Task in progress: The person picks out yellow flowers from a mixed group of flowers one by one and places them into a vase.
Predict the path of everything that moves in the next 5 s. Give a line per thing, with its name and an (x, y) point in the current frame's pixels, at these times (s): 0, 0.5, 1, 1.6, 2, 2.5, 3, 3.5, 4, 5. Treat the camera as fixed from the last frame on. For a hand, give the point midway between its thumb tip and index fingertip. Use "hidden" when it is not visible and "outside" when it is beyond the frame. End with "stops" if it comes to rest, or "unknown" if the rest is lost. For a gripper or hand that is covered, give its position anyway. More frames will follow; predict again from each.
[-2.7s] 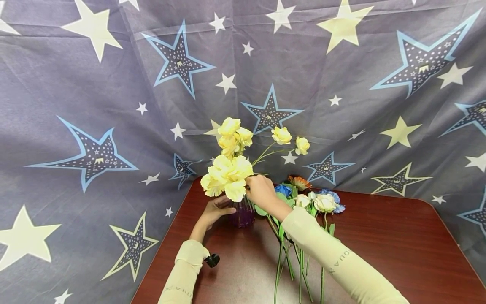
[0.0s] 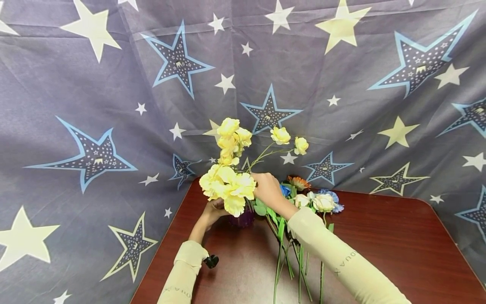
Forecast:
left hand: (226, 205) (226, 205) (225, 204) (226, 205) (225, 205) (226, 205) (227, 205) (226, 204) (204, 200) (242, 157)
right hand: (247, 182) (246, 177) (251, 173) (268, 173) (282, 175) (296, 181) (303, 190) (306, 194) (309, 196) (305, 179)

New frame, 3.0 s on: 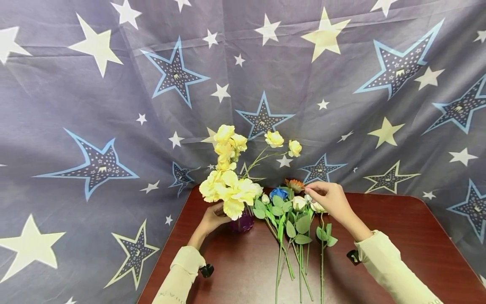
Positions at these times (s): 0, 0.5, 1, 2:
left hand: (226, 208) (225, 208) (204, 204) (238, 160)
right hand: (298, 189) (301, 194) (304, 195) (299, 179)

